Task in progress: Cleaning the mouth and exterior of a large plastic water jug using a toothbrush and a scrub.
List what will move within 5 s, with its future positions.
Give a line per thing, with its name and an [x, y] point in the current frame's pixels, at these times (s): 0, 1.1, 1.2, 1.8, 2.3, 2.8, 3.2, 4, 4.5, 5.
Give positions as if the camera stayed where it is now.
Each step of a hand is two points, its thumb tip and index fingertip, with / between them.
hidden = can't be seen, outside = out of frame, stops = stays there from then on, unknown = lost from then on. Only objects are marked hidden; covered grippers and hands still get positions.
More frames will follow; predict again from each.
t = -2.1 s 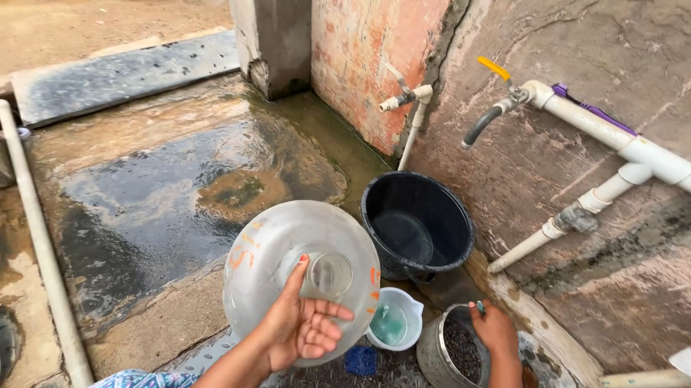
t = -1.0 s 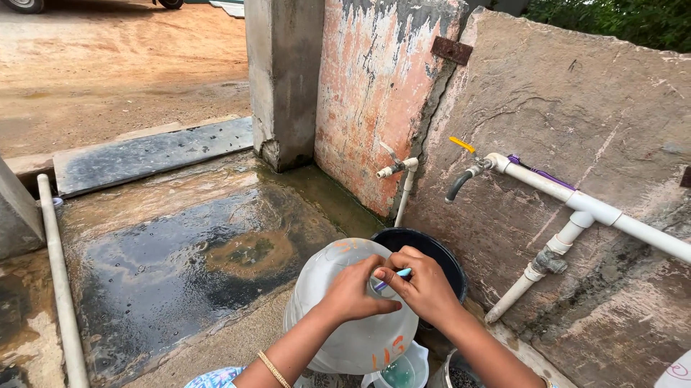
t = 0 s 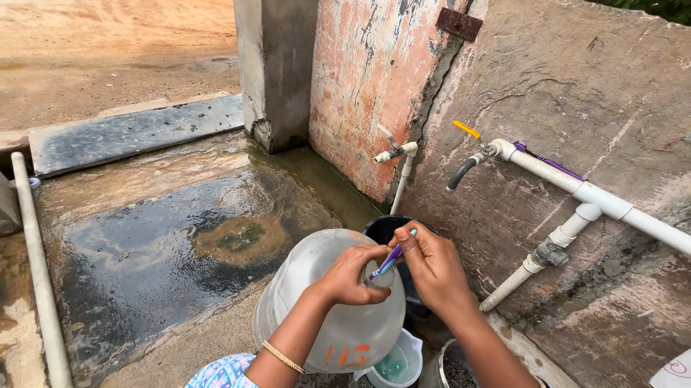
large translucent water jug with orange markings: [330, 302] [331, 297] [335, 295] [327, 297] [334, 300] [333, 292] [339, 289] [351, 293] stops
purple and light blue toothbrush: [393, 254] [363, 265] [359, 266] [375, 276] [374, 282] [371, 269] [367, 272] [377, 266] [383, 264] [389, 262]
left hand: [385, 290]/[389, 262] [375, 293]/[374, 245] [382, 292]/[373, 242] [387, 287]/[379, 271] [393, 297]/[382, 279] [373, 277]/[358, 246] [385, 287]/[371, 237] [397, 292]/[390, 262] [376, 286]/[366, 284] [384, 292]/[379, 261]
right hand: [400, 230]/[395, 246] [360, 251]/[358, 260] [352, 259]/[353, 264] [409, 237]/[396, 259] [388, 239]/[384, 264] [382, 248]/[371, 263] [367, 258]/[369, 261] [374, 235]/[377, 253] [352, 260]/[359, 269] [401, 219]/[387, 245]

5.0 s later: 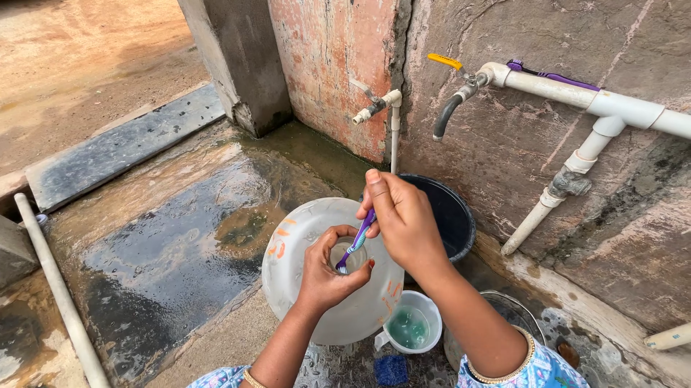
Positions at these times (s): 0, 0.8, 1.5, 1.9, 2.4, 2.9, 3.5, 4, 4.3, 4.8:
purple and light blue toothbrush: [360, 235] [344, 252] [336, 256] [346, 264] [340, 268] [341, 271] [343, 263] [358, 256] [344, 256] [344, 259]
left hand: [367, 265]/[357, 233] [349, 270]/[338, 221] [354, 262]/[348, 245] [368, 271]/[366, 245] [366, 272]/[363, 243] [356, 293]/[365, 248] [378, 277]/[370, 251] [376, 280]/[371, 242] [365, 264]/[352, 233] [370, 273]/[363, 243]
right hand: [363, 185]/[357, 216] [339, 245]/[339, 247] [330, 238]/[327, 240] [344, 234]/[342, 239] [338, 252]/[337, 252] [333, 255]/[338, 260] [345, 246]/[346, 246] [355, 232]/[353, 238] [337, 243]/[345, 246] [345, 248]/[350, 248]

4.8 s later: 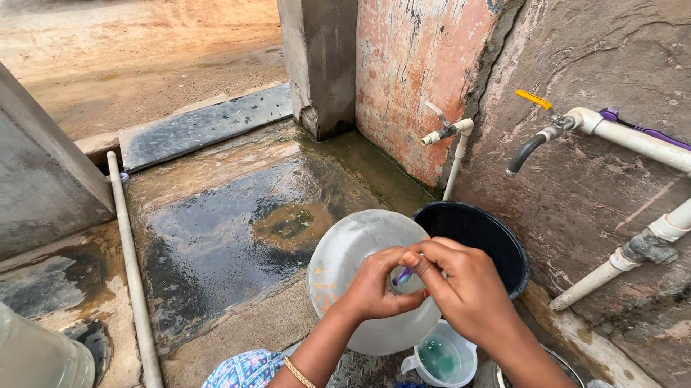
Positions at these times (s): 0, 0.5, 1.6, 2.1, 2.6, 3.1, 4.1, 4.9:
large translucent water jug with orange markings: [375, 282] [370, 282] [362, 284] [362, 280] [369, 279] [367, 281] [369, 274] [359, 282]
purple and light blue toothbrush: [405, 274] [419, 267] [393, 268] [407, 265] [403, 264] [389, 271] [400, 262] [391, 255]
left hand: [422, 293]/[420, 262] [421, 294]/[420, 264] [415, 289]/[409, 254] [415, 284]/[408, 255] [418, 284]/[413, 253] [408, 295]/[408, 235] [405, 282]/[407, 250] [407, 279]/[403, 250]
right hand: [410, 263]/[412, 264] [441, 231]/[429, 247] [395, 258]/[394, 257] [414, 245]/[409, 253] [418, 247]/[414, 251] [395, 260]/[392, 262] [404, 248]/[398, 254] [385, 250]/[380, 258]

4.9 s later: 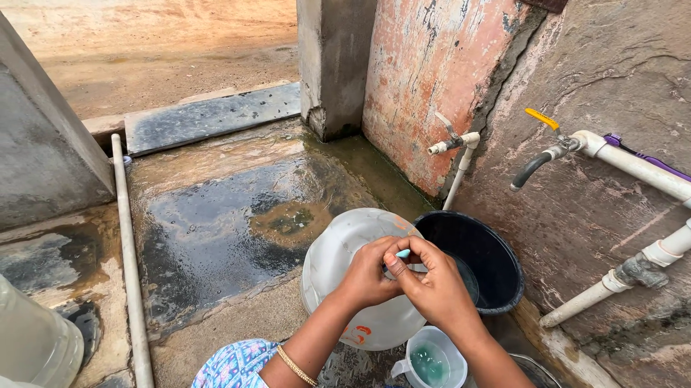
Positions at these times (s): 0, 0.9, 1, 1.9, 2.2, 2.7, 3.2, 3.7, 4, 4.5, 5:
large translucent water jug with orange markings: [366, 279] [363, 281] [359, 275] [359, 280] [365, 277] [366, 277] [348, 281] [354, 274] [359, 274] [372, 272] [371, 284]
purple and light blue toothbrush: [402, 254] [402, 262] [420, 257] [422, 254] [394, 252] [391, 258] [416, 260] [433, 254] [422, 255] [420, 267] [402, 266]
left hand: [414, 280]/[411, 252] [413, 273]/[404, 253] [413, 275]/[406, 249] [430, 281]/[412, 248] [414, 272]/[401, 236] [411, 259]/[398, 237] [417, 280]/[406, 253] [420, 276]/[405, 246] [404, 269]/[392, 235] [409, 272]/[401, 243] [418, 295]/[414, 250]
right hand: [397, 249]/[390, 257] [408, 246]/[402, 251] [430, 237]/[416, 241] [455, 223]/[437, 232] [397, 239]/[398, 240] [394, 245]/[393, 245] [427, 242]/[421, 248] [462, 230]/[446, 235] [438, 240]/[423, 244] [438, 253]/[426, 250] [414, 249]/[404, 252]

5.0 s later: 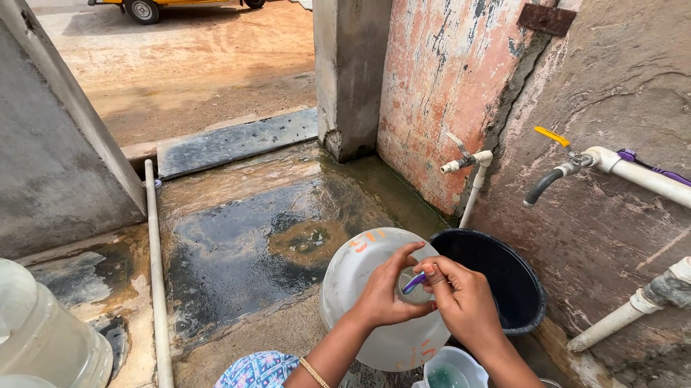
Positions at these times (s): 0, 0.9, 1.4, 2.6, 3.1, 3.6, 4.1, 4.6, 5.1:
large translucent water jug with orange markings: [387, 299] [395, 300] [399, 297] [396, 296] [404, 296] [401, 300] stops
purple and light blue toothbrush: [417, 280] [420, 289] [454, 289] [441, 284] [437, 282] [442, 287] [432, 285] [450, 280] [423, 292]
left hand: [433, 310]/[429, 265] [436, 298]/[428, 280] [444, 312]/[436, 282] [431, 303]/[421, 268] [433, 325]/[442, 276] [429, 325]/[424, 286] [429, 302]/[424, 262] [437, 316]/[433, 281] [436, 315]/[423, 284]
right hand: [428, 264]/[418, 267] [432, 277]/[430, 285] [469, 269]/[459, 275] [452, 267]/[443, 269] [446, 267]/[440, 270] [464, 262]/[449, 270] [441, 270]/[434, 272] [470, 256]/[453, 265] [430, 272]/[427, 279]

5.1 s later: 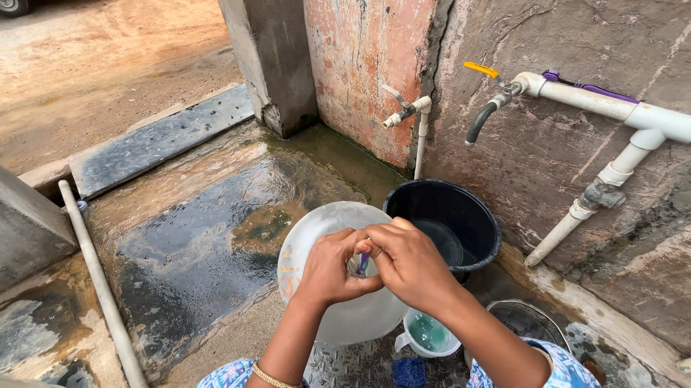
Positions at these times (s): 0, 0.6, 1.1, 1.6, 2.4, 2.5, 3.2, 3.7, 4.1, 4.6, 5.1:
purple and light blue toothbrush: [363, 261] [363, 262] [373, 250] [370, 252] [372, 257] [367, 266] [372, 256] [360, 262] [364, 255] stops
left hand: [385, 278]/[368, 251] [310, 253]/[292, 188] [388, 280]/[379, 243] [387, 284]/[384, 241] [374, 291]/[377, 233] [384, 299]/[385, 235] [386, 282]/[385, 245] [391, 284]/[387, 245] [377, 279]/[374, 228] [391, 279]/[376, 247] [391, 267]/[370, 239]
right hand: [365, 240]/[366, 247] [357, 240]/[362, 250] [383, 224]/[380, 230] [372, 233]/[372, 236] [374, 236]/[373, 239] [369, 246]/[368, 249] [371, 230]/[371, 240] [366, 249]/[364, 247] [361, 236]/[366, 238] [370, 236]/[370, 242] [374, 236]/[371, 233]

